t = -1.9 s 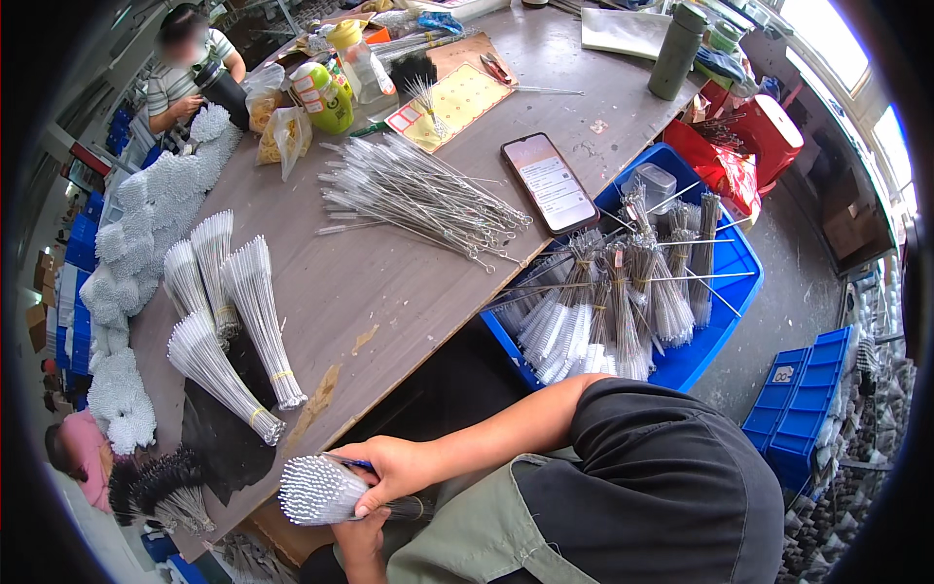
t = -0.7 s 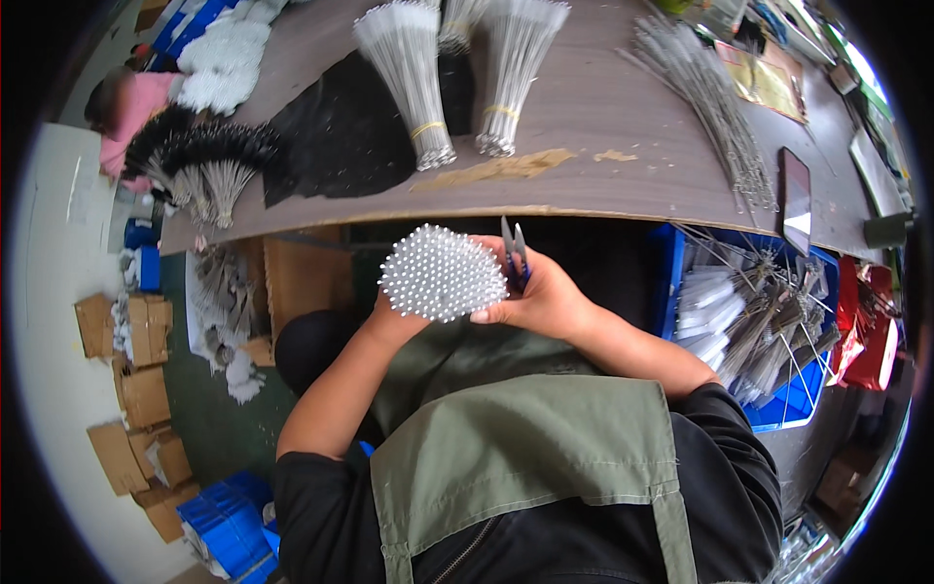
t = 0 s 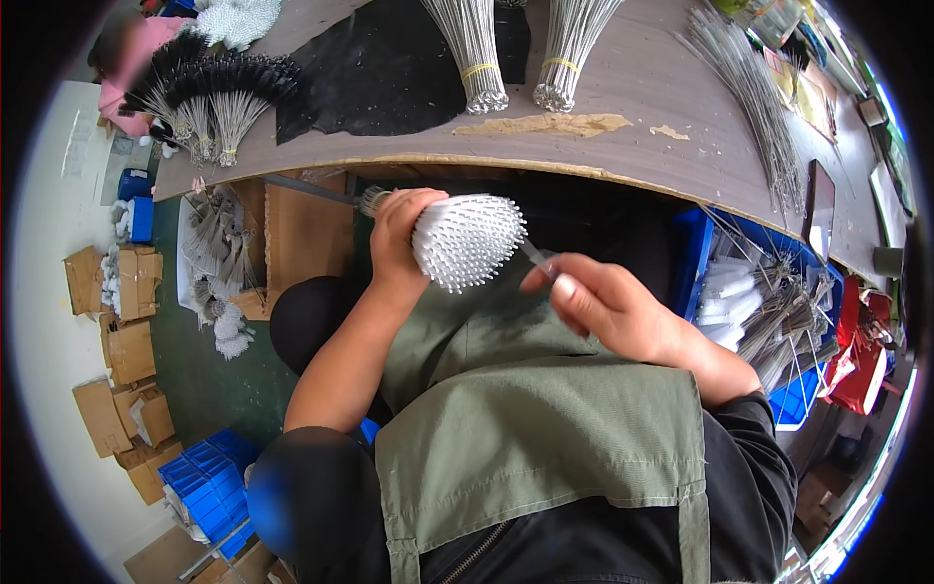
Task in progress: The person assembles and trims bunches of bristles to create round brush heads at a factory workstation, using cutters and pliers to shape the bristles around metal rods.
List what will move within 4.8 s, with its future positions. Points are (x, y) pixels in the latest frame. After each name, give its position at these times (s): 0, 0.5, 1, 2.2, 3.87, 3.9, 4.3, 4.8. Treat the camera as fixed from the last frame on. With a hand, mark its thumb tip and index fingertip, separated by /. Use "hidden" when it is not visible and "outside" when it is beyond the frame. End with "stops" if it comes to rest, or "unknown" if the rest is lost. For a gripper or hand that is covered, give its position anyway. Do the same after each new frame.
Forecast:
bundle of white-tipped wire brushes: (455, 237) (450, 246) (452, 245) (462, 245) (449, 257) (454, 258) (471, 269) (474, 275)
blue-handled thread snips: (541, 263) (505, 312) (501, 309) (515, 276) (541, 277) (547, 275) (542, 279) (539, 282)
left hand: (450, 225)/(438, 195) (441, 226)/(434, 200) (440, 226)/(433, 200) (444, 233)/(446, 210) (465, 252)/(468, 238) (464, 252)/(467, 238) (467, 261)/(470, 229) (466, 261)/(470, 236)
right hand: (556, 282)/(531, 284) (522, 319)/(515, 340) (516, 317)/(508, 335) (528, 293)/(535, 291) (559, 294)/(552, 282) (562, 293)/(558, 276) (562, 296)/(565, 288) (555, 292)/(581, 300)

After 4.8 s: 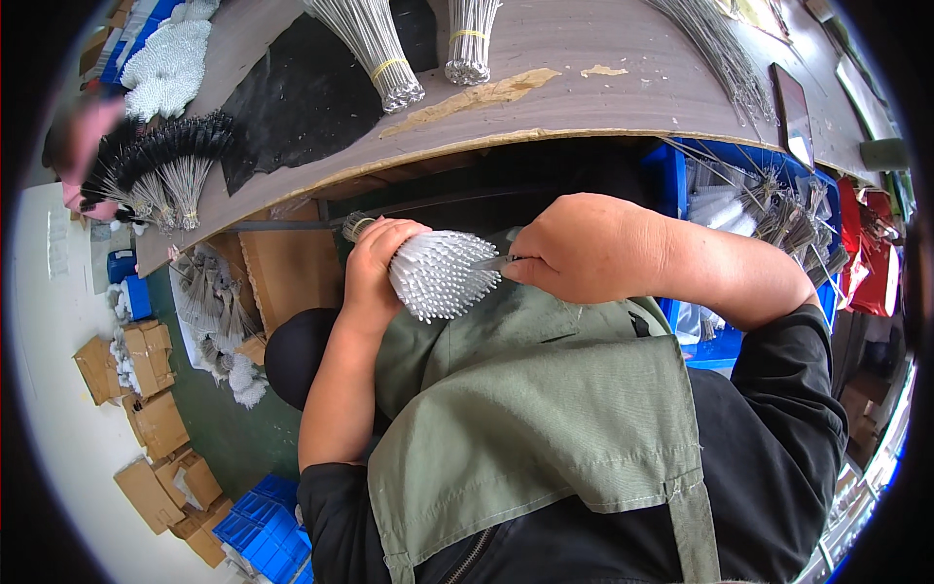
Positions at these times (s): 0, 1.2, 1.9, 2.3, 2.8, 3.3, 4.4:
bundle of white-tipped wire brushes: (438, 272) (410, 237) (424, 240) (415, 258) (424, 269) (427, 269) (421, 260)
blue-handled thread snips: (499, 263) (492, 202) outside (647, 49) (522, 236) (514, 242) (486, 240)
left hand: (428, 259)/(424, 233) (453, 282)/(443, 233) (451, 279)/(432, 233) (393, 246)/(399, 225) (404, 252)/(389, 228) (411, 255)/(397, 227) (415, 251)/(411, 232)
right hand: (516, 270)/(551, 271) (468, 231)/(466, 220) outside (608, 24)/(600, 58) (550, 236)/(563, 234) (534, 242)/(572, 245) (499, 249)/(488, 228)

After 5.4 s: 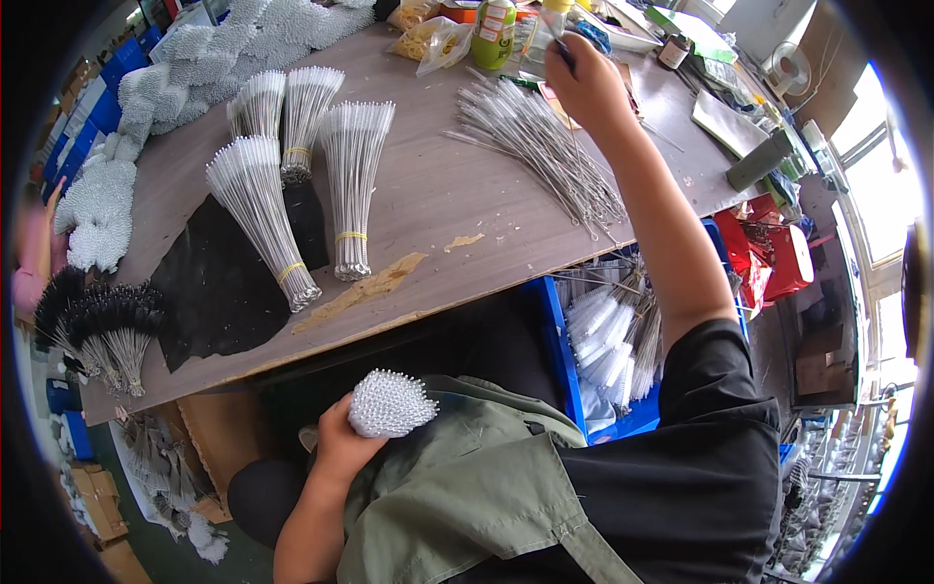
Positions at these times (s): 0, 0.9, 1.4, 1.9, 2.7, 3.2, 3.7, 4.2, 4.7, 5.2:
bundle of white-tipped wire brushes: (387, 406) (364, 393) (373, 336) (370, 343) (381, 344) (384, 358) (366, 368) (322, 377) (318, 386) (314, 386)
blue-handled thread snips: (562, 51) (494, 106) (455, 208) (459, 262) (393, 279) (396, 251) (389, 253) (500, 199) (521, 134) (541, 129)
single thin wire brush: hidden (482, 134) (447, 244) (446, 298) hidden hidden hidden (504, 198) (538, 180) hidden
single thin wire brush: hidden (414, 240) (414, 240) (414, 240) (414, 240) (398, 260) (412, 255) (500, 196) (532, 180) hidden
left hand: (393, 426)/(379, 398) (381, 420)/(359, 387) (405, 369)/(382, 335) (402, 375)/(381, 347) (402, 380)/(378, 353) (402, 384)/(380, 356) (386, 385)/(389, 360) (370, 386)/(358, 366) (366, 396)/(355, 376) (360, 398)/(344, 371)
right hand: (546, 51)/(554, 54) (473, 117)/(479, 126) (433, 237)/(435, 235) (434, 299)/(433, 290) (411, 278)/(398, 267) (412, 257)/(401, 244) (411, 257)/(394, 243) (511, 208)/(503, 189) (508, 138)/(515, 131) (528, 138)/(538, 138)

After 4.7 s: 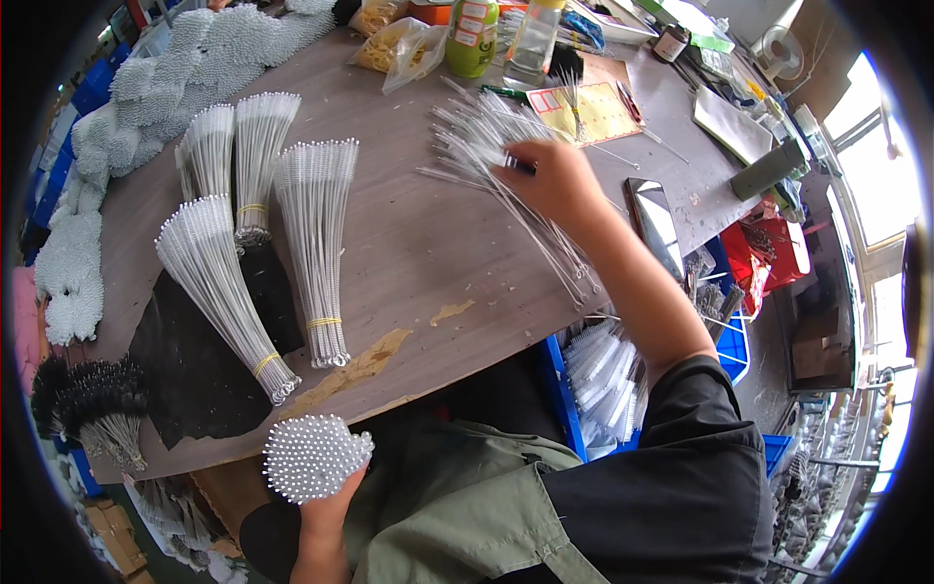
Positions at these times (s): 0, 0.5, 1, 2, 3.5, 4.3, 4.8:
bundle of white-tipped wire brushes: (315, 458) (311, 459) (316, 457) (320, 462) (331, 494) (322, 505) (322, 520)
blue-handled thread snips: (515, 164) (537, 151) (543, 155) (381, 442) (410, 519) (406, 530) (405, 526)
left hand: (365, 462)/(351, 445) (359, 466)/(339, 440) (365, 462)/(346, 439) (358, 454)/(343, 440) (338, 483)/(325, 464) (351, 492)/(334, 471) (308, 512)/(311, 486)
right hand: (500, 171)/(507, 158) (522, 164)/(533, 161) (530, 168)/(543, 163) (385, 496)/(341, 430) (426, 526)/(436, 508) (425, 539)/(421, 520) (423, 535)/(415, 522)

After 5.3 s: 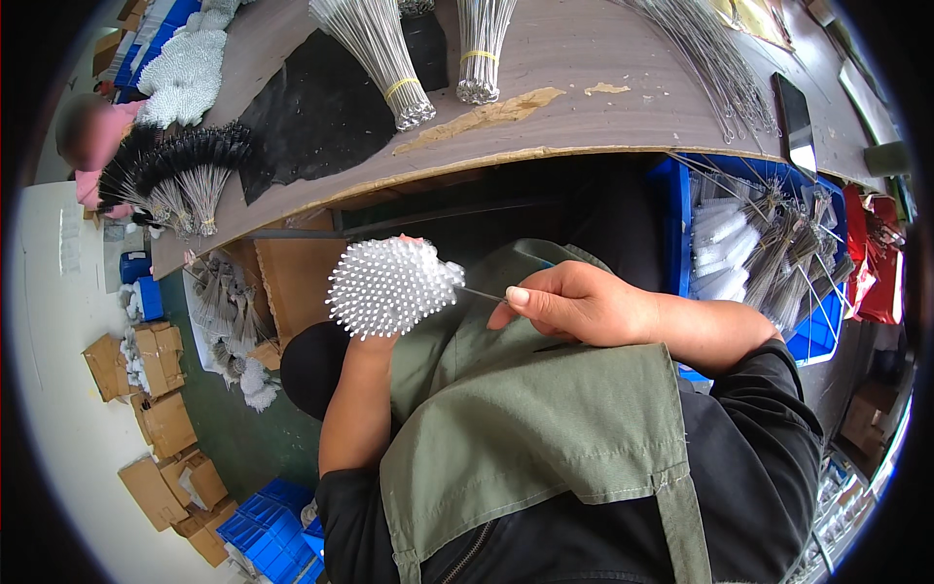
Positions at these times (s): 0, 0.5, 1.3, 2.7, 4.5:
blue-handled thread snips: (492, 296) (491, 290) (496, 307) (490, 313) (474, 313)
left hand: (379, 274)/(395, 243) (387, 276)/(402, 242) (392, 253)/(413, 250) (385, 268)/(404, 243) (441, 267)/(418, 266)
right hand: (512, 296)/(501, 327) (509, 291)/(497, 323) (515, 313)/(513, 321) (509, 326)/(508, 321) (492, 318)/(491, 338)

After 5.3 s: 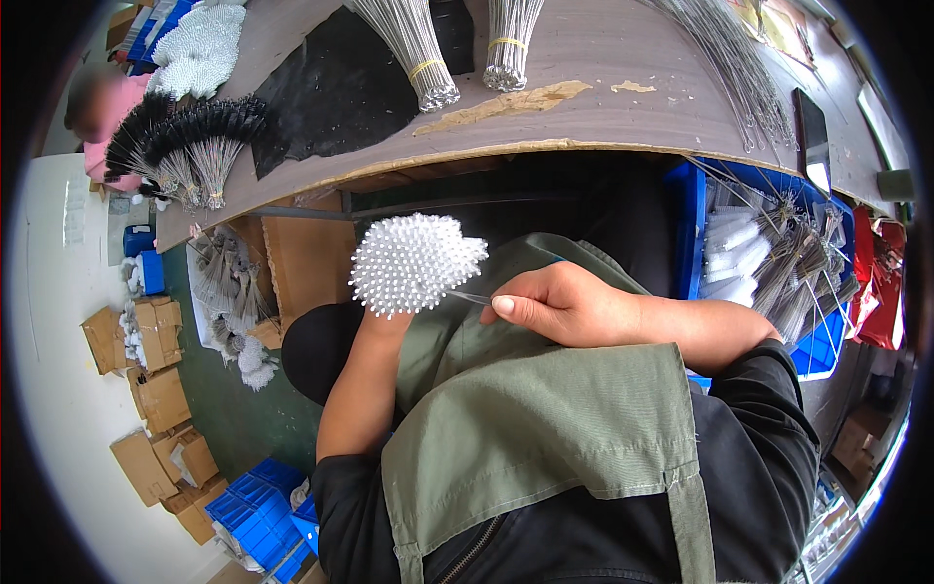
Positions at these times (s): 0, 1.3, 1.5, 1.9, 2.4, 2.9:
bundle of white-tipped wire brushes: (414, 264) (410, 253) (424, 262) (438, 258) (420, 261) (415, 256)
blue-handled thread snips: (479, 299) (475, 292) (486, 294) (490, 284) (495, 285) (500, 276)
left hand: (453, 257)/(447, 237) (439, 242)/(441, 221) (406, 248)/(418, 224) (414, 237)/(426, 221) (464, 252)/(464, 238) (459, 252)/(452, 235)
right hand: (499, 308)/(494, 323) (495, 301)/(492, 325) (504, 303)/(496, 322) (507, 293)/(500, 313) (512, 289)/(505, 316) (523, 282)/(507, 303)

